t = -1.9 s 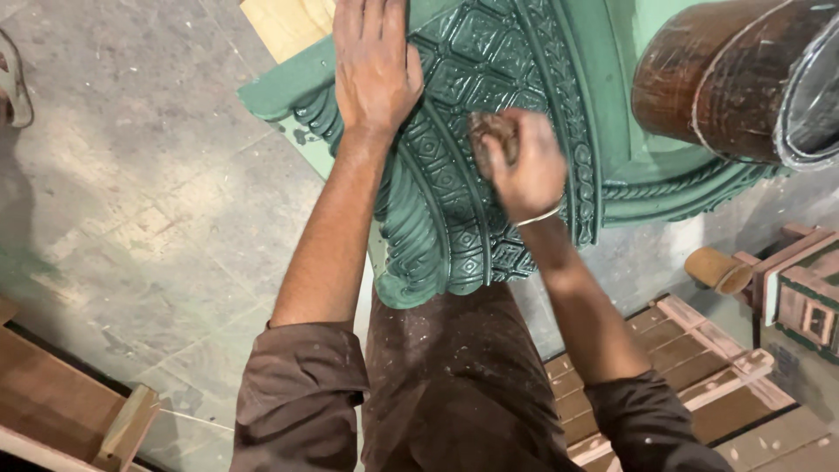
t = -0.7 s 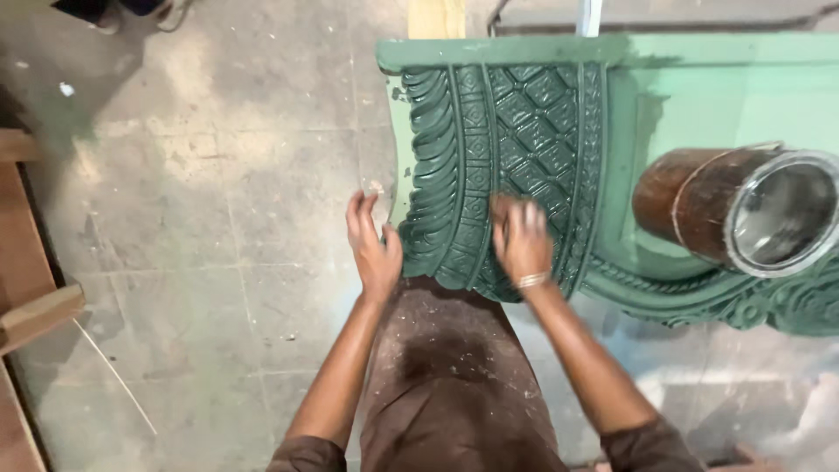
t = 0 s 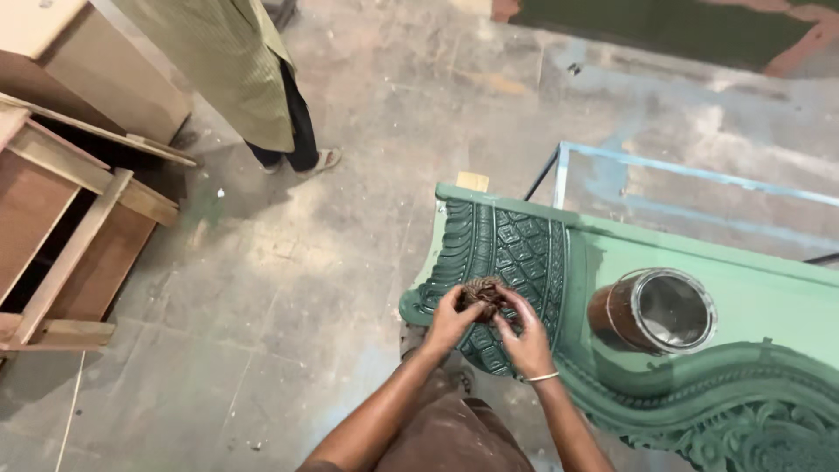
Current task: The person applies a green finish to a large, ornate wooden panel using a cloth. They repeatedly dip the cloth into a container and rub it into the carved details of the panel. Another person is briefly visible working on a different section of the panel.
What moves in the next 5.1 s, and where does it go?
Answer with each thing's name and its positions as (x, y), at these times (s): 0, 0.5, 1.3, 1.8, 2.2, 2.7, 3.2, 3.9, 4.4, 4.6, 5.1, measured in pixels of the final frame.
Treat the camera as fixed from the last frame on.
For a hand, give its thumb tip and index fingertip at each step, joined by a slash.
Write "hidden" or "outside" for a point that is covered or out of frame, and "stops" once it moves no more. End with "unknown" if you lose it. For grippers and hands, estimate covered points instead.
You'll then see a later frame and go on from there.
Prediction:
brown striped cloth with yellow leaf pattern: (481, 298) (472, 295) (410, 284) (397, 294) (451, 289) (511, 281) (492, 315) (473, 322) (475, 322) (507, 304) (338, 297)
left hand: (484, 308)/(479, 290) (457, 278)/(453, 266) (391, 271)/(397, 270) (358, 263)/(363, 263) (408, 311)/(374, 266) (487, 333)/(476, 312) (363, 286)/(372, 281) (281, 293)/(298, 289) (299, 301)/(318, 300) (264, 297)/(288, 284) (189, 256)/(213, 250)
right hand: (497, 316)/(503, 287) (491, 298)/(499, 290) (424, 299)/(433, 281) (472, 268)/(480, 270) (472, 238)/(476, 228) (551, 273)/(563, 267) (772, 250)/(775, 242) (749, 202)/(744, 183) (675, 203)/(670, 192) (812, 175)/(783, 161) (457, 265)/(422, 272)

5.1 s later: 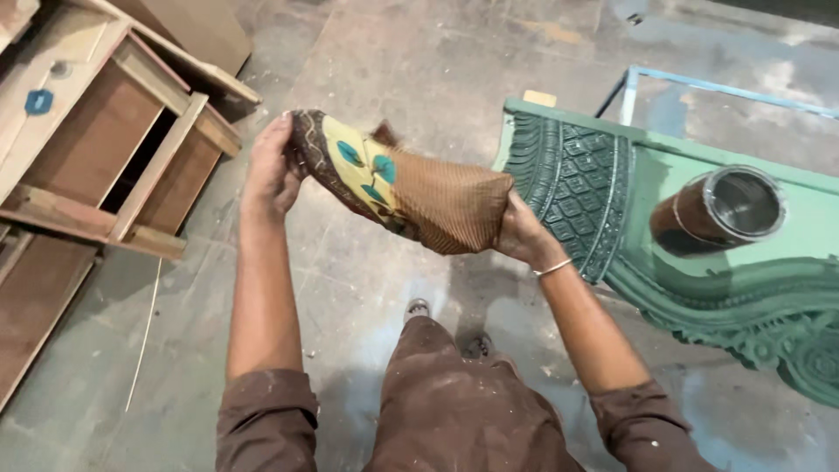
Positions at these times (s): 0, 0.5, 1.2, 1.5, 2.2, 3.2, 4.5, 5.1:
brown striped cloth with yellow leaf pattern: (406, 190) (325, 169) (299, 140) (319, 79) (340, 212) (370, 237) (476, 196) (594, 210)
left hand: (292, 118)/(310, 120) (187, 111)/(212, 112) (154, 87)/(177, 85) (109, 55)/(130, 53) (309, 192)/(344, 200) (349, 226)/(372, 232) (459, 193)/(461, 193) (575, 202)/(570, 208)
right hand: (514, 183)/(479, 188) (421, 150)/(410, 153) (407, 103)/(408, 104) (433, 44)/(408, 57) (343, 188)/(350, 170) (391, 201)/(383, 212) (494, 192)/(486, 189) (617, 213)/(605, 207)

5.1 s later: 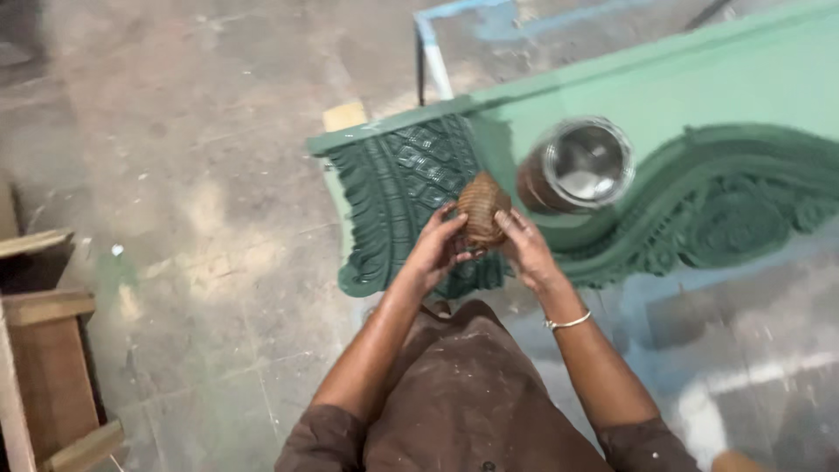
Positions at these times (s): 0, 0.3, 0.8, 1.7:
brown striped cloth with yellow leaf pattern: (482, 210) (613, 167) (588, 193) (478, 211)
open brown metal can: (574, 167) (577, 168) (597, 188) (458, 185)
left hand: (460, 215)/(460, 204) (551, 173)/(524, 154) (559, 188)/(566, 152) (440, 184)/(446, 149)
right hand: (505, 214)/(491, 202) (634, 166)/(612, 153) (590, 199)/(596, 180) (491, 206)/(479, 194)

